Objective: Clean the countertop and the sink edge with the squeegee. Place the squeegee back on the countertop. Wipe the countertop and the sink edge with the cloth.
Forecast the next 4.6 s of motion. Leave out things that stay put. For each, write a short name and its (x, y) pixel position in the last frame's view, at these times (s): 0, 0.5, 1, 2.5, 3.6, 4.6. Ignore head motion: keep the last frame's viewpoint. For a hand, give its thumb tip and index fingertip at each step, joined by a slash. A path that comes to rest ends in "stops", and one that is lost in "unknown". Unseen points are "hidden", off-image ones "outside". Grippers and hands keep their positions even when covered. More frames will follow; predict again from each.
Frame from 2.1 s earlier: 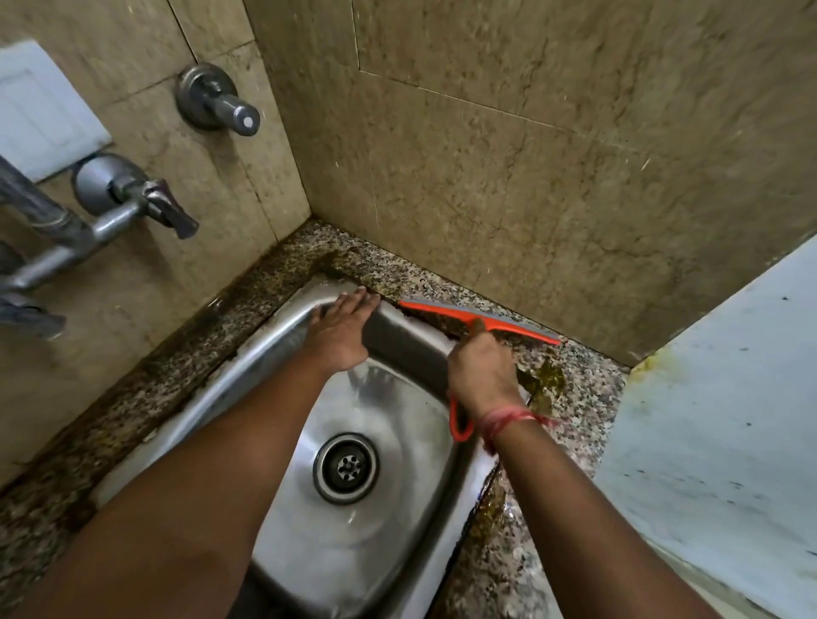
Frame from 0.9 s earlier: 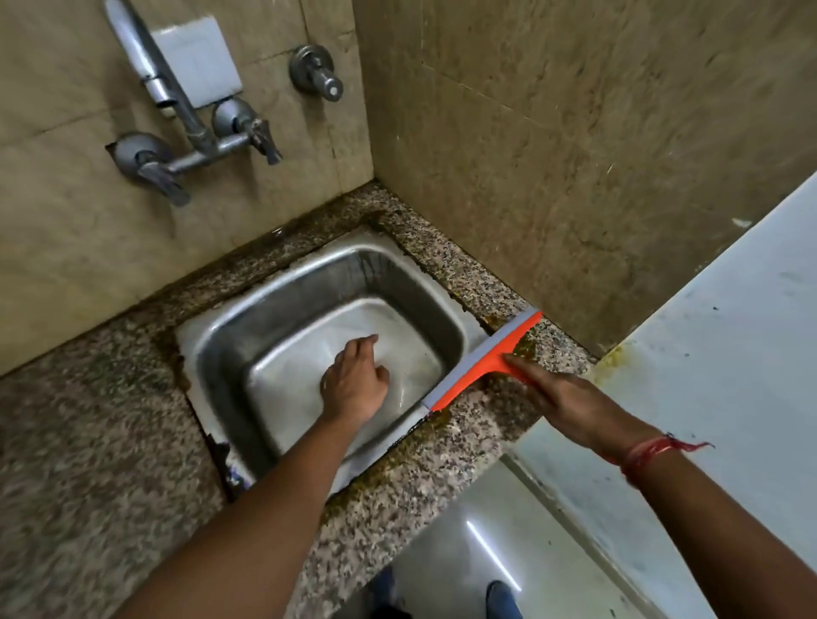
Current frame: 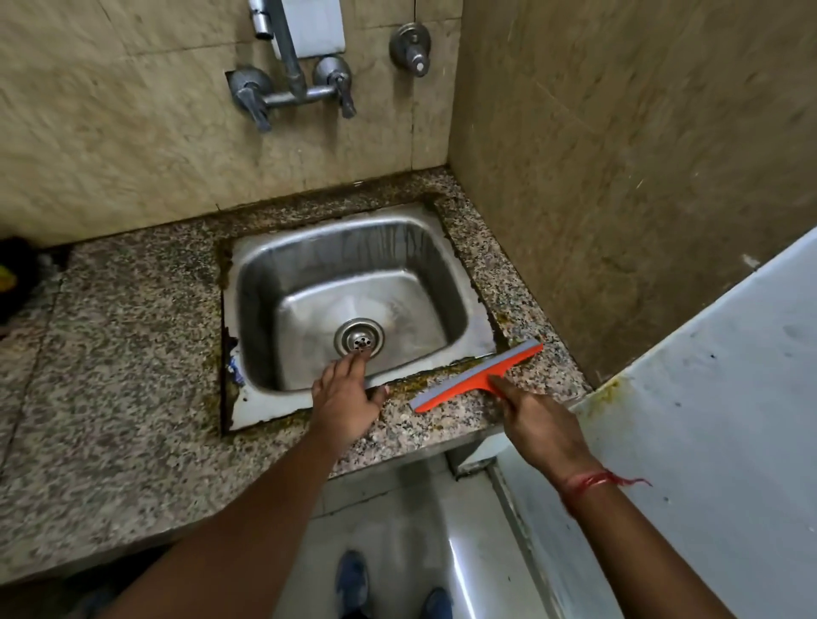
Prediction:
orange squeegee: (485, 380) (468, 350) (384, 329) (88, 256) (94, 237) (94, 237)
left hand: (384, 385)/(363, 345) (375, 395)/(366, 367) (346, 383)/(335, 331) (39, 278)/(30, 267) outside outside
right hand: (499, 393)/(488, 368) (482, 362)/(468, 355) (397, 335)/(402, 323) (10, 217)/(6, 212) outside (5, 384)/outside

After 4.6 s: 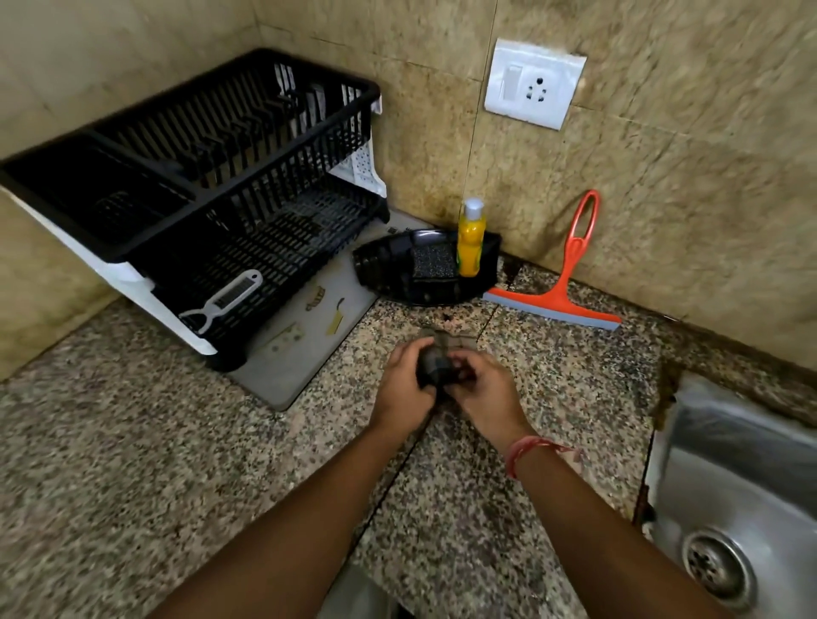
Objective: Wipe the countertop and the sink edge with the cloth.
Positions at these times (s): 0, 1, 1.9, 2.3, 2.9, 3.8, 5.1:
dark checked cloth: (442, 360) (455, 356) (523, 414) (511, 477) (589, 595) (621, 448) (686, 346)
left hand: (425, 387)/(430, 337) (347, 423)/(342, 382) (399, 470)/(375, 422) (411, 485)/(390, 425) (445, 555)/(433, 479) (563, 406)/(559, 382) (607, 369)/(614, 345)
right hand: (455, 390)/(445, 360) (441, 378)/(441, 351) (499, 421)/(508, 384) (486, 491)/(500, 442) (556, 615)/(566, 553) (618, 487)/(612, 440) (679, 356)/(674, 331)

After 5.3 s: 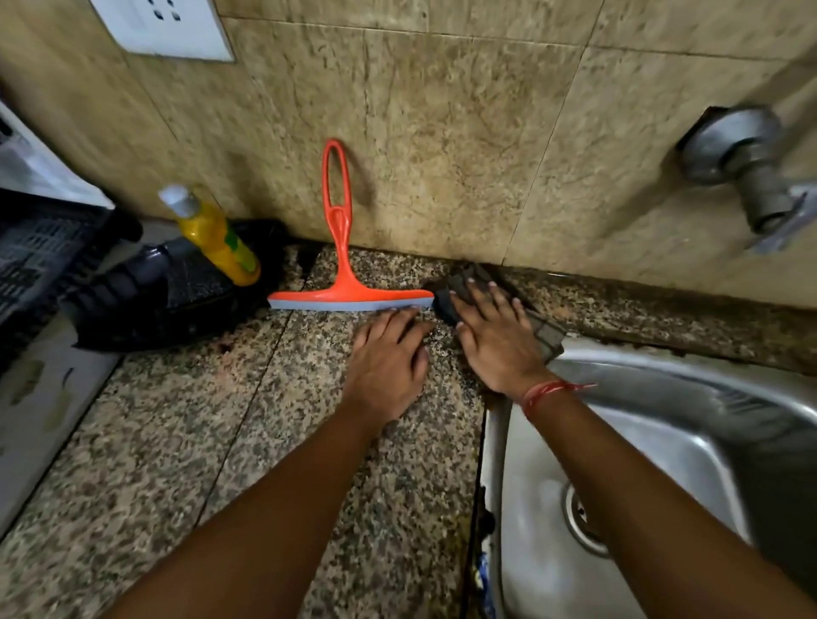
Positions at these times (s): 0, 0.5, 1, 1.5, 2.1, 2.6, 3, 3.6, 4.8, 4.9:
orange squeegee: (345, 268) (340, 268) (295, 299) (294, 291) (332, 280) (349, 259) stops
dark checked cloth: (485, 304) (454, 283) (412, 279) (460, 287) (473, 301) (514, 292) (579, 301) (641, 308) outside outside
left hand: (425, 349)/(428, 322) (369, 301)/(329, 277) (325, 339)/(287, 327) (323, 321)/(280, 298) (343, 310)/(322, 286) (377, 307)/(340, 259) (488, 360)/(470, 306) (533, 337)/(519, 298) (779, 407)/(758, 339) (782, 407)/(760, 338)
right hand: (463, 325)/(455, 293) (436, 297)/(420, 270) (403, 298)/(386, 274) (449, 303)/(443, 275) (452, 323)/(453, 291) (504, 312)/(505, 280) (546, 322)/(565, 292) (617, 334)/(615, 315) outside outside

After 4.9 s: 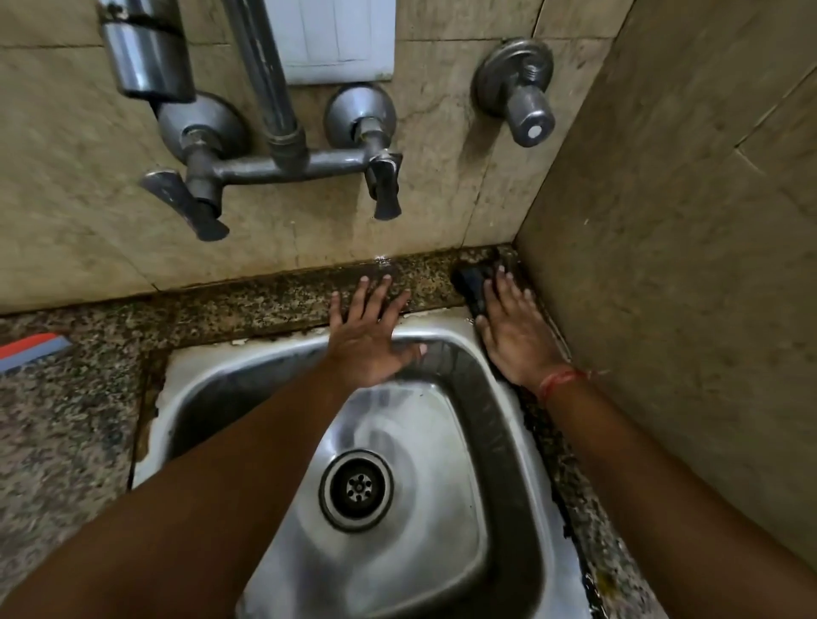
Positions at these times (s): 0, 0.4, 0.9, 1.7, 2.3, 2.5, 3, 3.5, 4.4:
dark checked cloth: (485, 288) (495, 333) (550, 424) (621, 611) (519, 618) outside outside outside outside
left hand: (425, 343)/(406, 287) (427, 364)/(401, 306) (474, 473)/(457, 412) outside/(451, 618) outside outside outside outside outside
right hand: (484, 315)/(494, 281) (503, 378)/(494, 340) (552, 477)/(560, 425) outside/(619, 615) outside/(545, 605) outside outside outside outside

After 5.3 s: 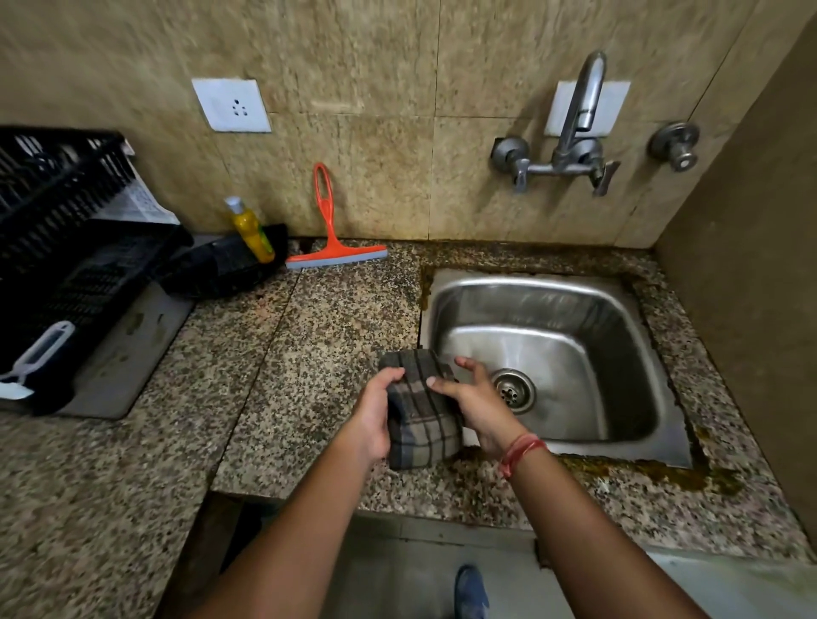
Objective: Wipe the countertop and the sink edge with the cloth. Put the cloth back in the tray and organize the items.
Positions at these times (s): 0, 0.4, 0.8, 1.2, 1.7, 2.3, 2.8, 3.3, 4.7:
orange squeegee: (332, 237) (332, 237) (332, 237) (332, 237) (332, 237) (332, 237) (343, 236) (322, 258) (364, 362)
dark checked cloth: (421, 408) (435, 376) (387, 317) (309, 296) (205, 262) (315, 248) stops
black plastic tray: (223, 265) (223, 265) (223, 265) (223, 265) (223, 265) (222, 260) (232, 271) (254, 274) (316, 276)
left hand: (404, 372)/(427, 389) (427, 377)/(412, 336) (376, 315)/(373, 310) (275, 271)/(267, 276) (194, 268)/(178, 262) (198, 278)/(164, 272) (203, 293)/(176, 287) (221, 293)/(195, 286) (275, 291)/(260, 278)
right hand: (429, 381)/(451, 359) (445, 340)/(442, 320) (389, 302)/(389, 287) (307, 289)/(324, 259) (224, 262)/(225, 248) (249, 242)/(259, 239) (327, 223)/(331, 226) (297, 228)/(303, 236) (357, 276)/(359, 272)

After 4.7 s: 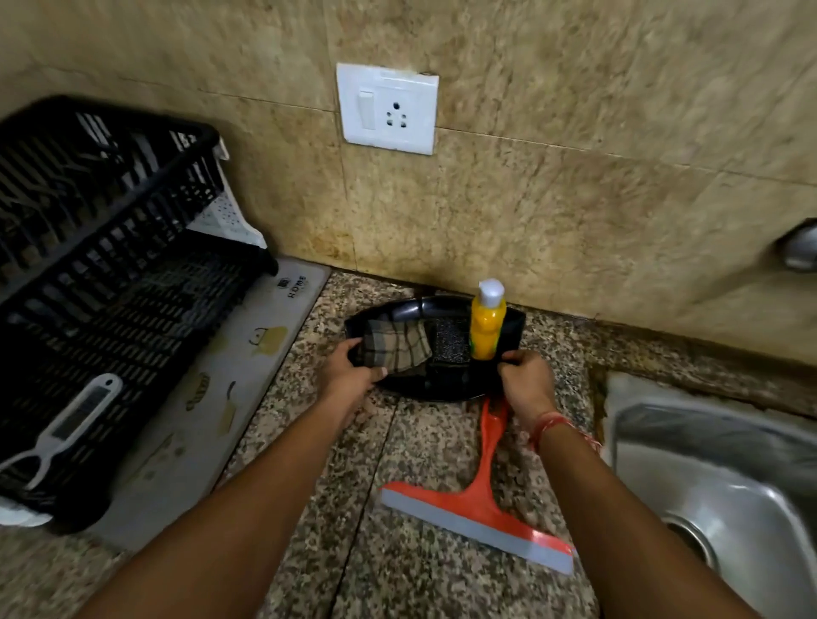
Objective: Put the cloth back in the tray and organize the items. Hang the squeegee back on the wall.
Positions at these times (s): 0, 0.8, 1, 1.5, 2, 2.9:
orange squeegee: (483, 482) (483, 482) (487, 480) (504, 383) (547, 77) (518, 47)
black plastic tray: (434, 348) (490, 341) stops
left hand: (384, 371)/(362, 344) (445, 358)/(404, 334) (472, 421)/(463, 406) (536, 452)/(498, 435) (466, 31)/outside outside
right hand: (501, 370)/(500, 359) (556, 373)/(575, 388) (499, 430)/(504, 448) (513, 350)/(530, 352) outside/(586, 2) outside

